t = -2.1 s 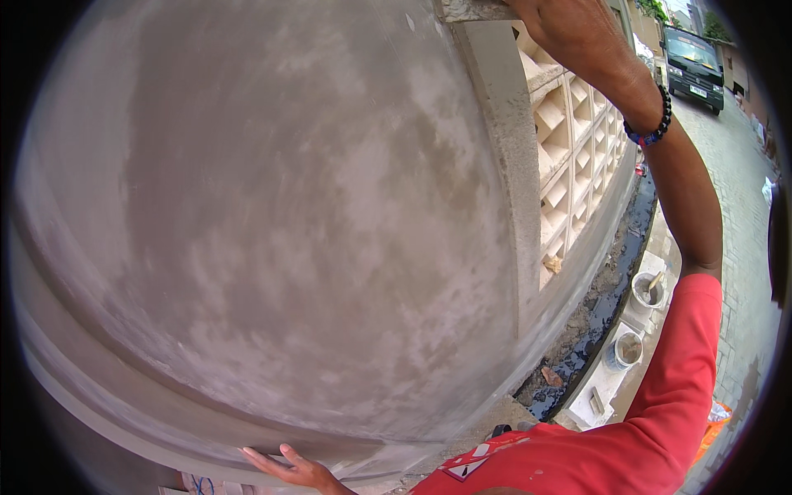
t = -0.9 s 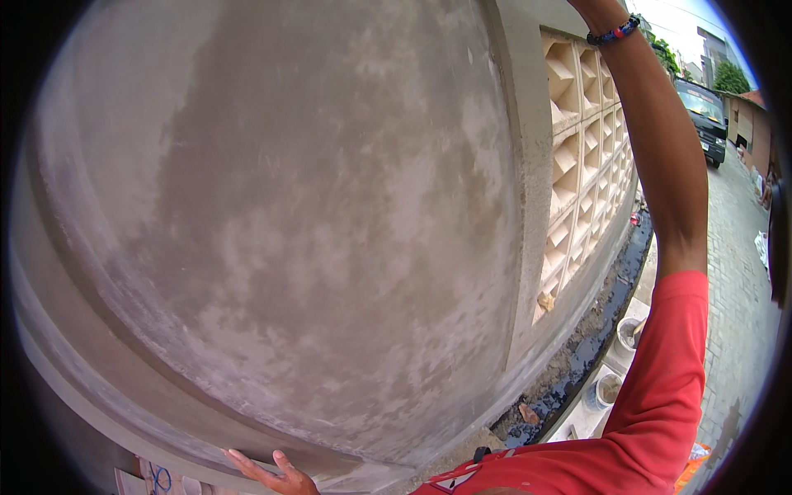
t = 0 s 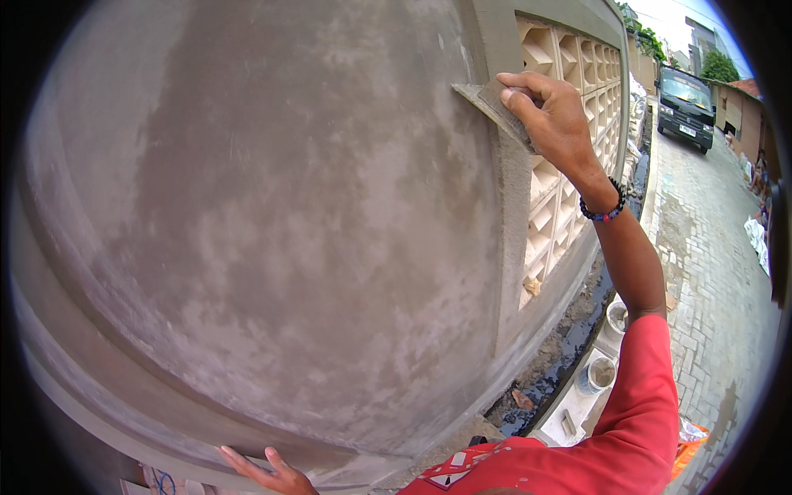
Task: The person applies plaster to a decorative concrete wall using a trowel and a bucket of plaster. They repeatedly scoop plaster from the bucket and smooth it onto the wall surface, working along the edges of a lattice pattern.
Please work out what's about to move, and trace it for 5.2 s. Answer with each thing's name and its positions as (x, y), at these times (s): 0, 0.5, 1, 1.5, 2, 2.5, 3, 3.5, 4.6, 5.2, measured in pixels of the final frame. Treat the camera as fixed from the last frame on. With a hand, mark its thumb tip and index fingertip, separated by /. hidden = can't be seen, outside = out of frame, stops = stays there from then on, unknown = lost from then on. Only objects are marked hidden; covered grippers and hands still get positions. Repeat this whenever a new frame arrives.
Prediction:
small rectangular plastering trowel: (495, 108) (541, 110) (517, 69) (560, 41) (557, 82) (537, 60) outside (519, 87) (523, 22) (548, 4)
left hand: (267, 447)/(222, 449) (268, 450)/(225, 447) (273, 449)/(232, 447) (273, 446)/(233, 449) (281, 447)/(240, 448) (286, 446)/(240, 448) (297, 443)/(249, 453) (294, 445)/(248, 452) (296, 446)/(248, 462) (291, 444)/(241, 457)
right hand: (509, 93)/(505, 78) (558, 107)/(536, 93) (534, 76)/(523, 54) (565, 42)/(576, 13) (558, 91)/(568, 80) (538, 67)/(565, 68) outside (502, 101)/(532, 92) (518, 17)/(530, 17) outside

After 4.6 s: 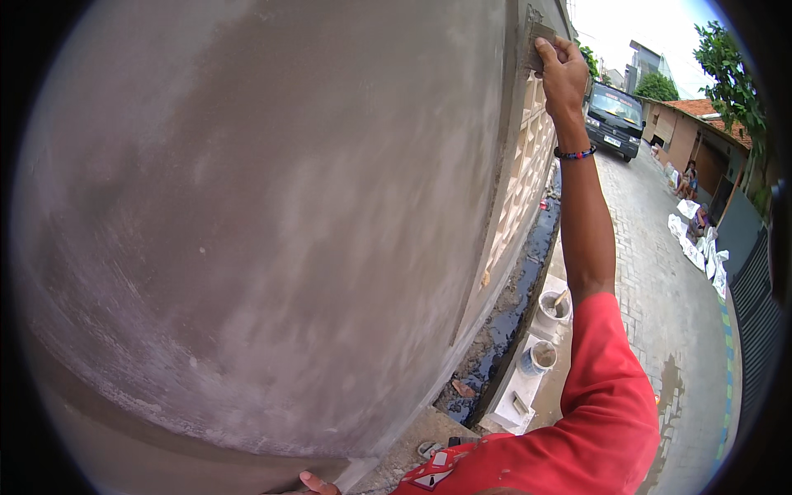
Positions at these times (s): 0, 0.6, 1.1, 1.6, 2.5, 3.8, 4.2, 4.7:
small rectangular plastering trowel: (536, 46) (548, 32) (532, 6) (559, 2) (518, 151) (534, 116) (557, 75) (537, 4)
right hand: (536, 41)/(541, 42) (547, 19)/(558, 26) outside outside (537, 169)/(528, 154) (534, 116)/(540, 116) (565, 80)/(573, 65) outside

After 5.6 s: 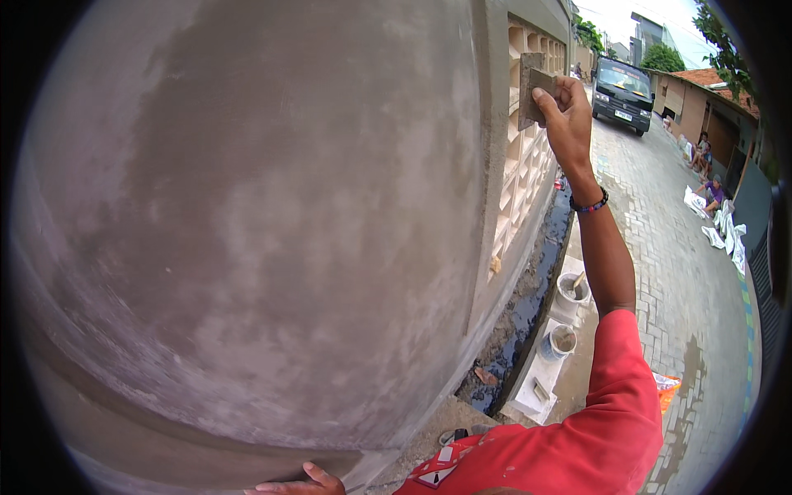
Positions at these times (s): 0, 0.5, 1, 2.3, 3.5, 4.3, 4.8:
small rectangular plastering trowel: (536, 88) (528, 112) (512, 72) (470, 13) hidden hidden (487, 92)
left hand: (303, 462)/(259, 490) (297, 461)/(255, 488) (293, 464)/(253, 489) (287, 466)/(246, 492) (294, 472)/outside (294, 465)/(249, 484) unknown
right hand: (537, 93)/(546, 83) (523, 112)/(531, 110) (516, 72)/(527, 66) outside outside outside (507, 103)/(499, 90)

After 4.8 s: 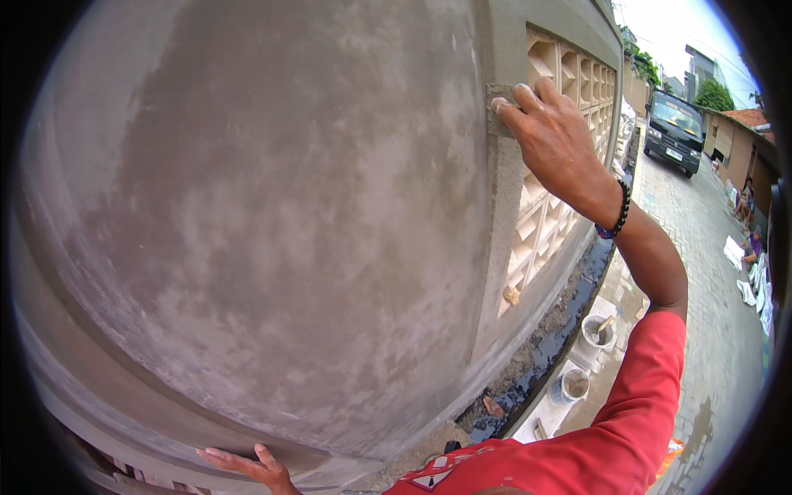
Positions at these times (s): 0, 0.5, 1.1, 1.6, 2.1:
small rectangular plastering trowel: (499, 108) (544, 85) (535, 65) (519, 40) hidden
right hand: (520, 122)/(512, 107) (547, 87)/(560, 75) (533, 65)/(549, 62) (526, 24)/(543, 18) outside

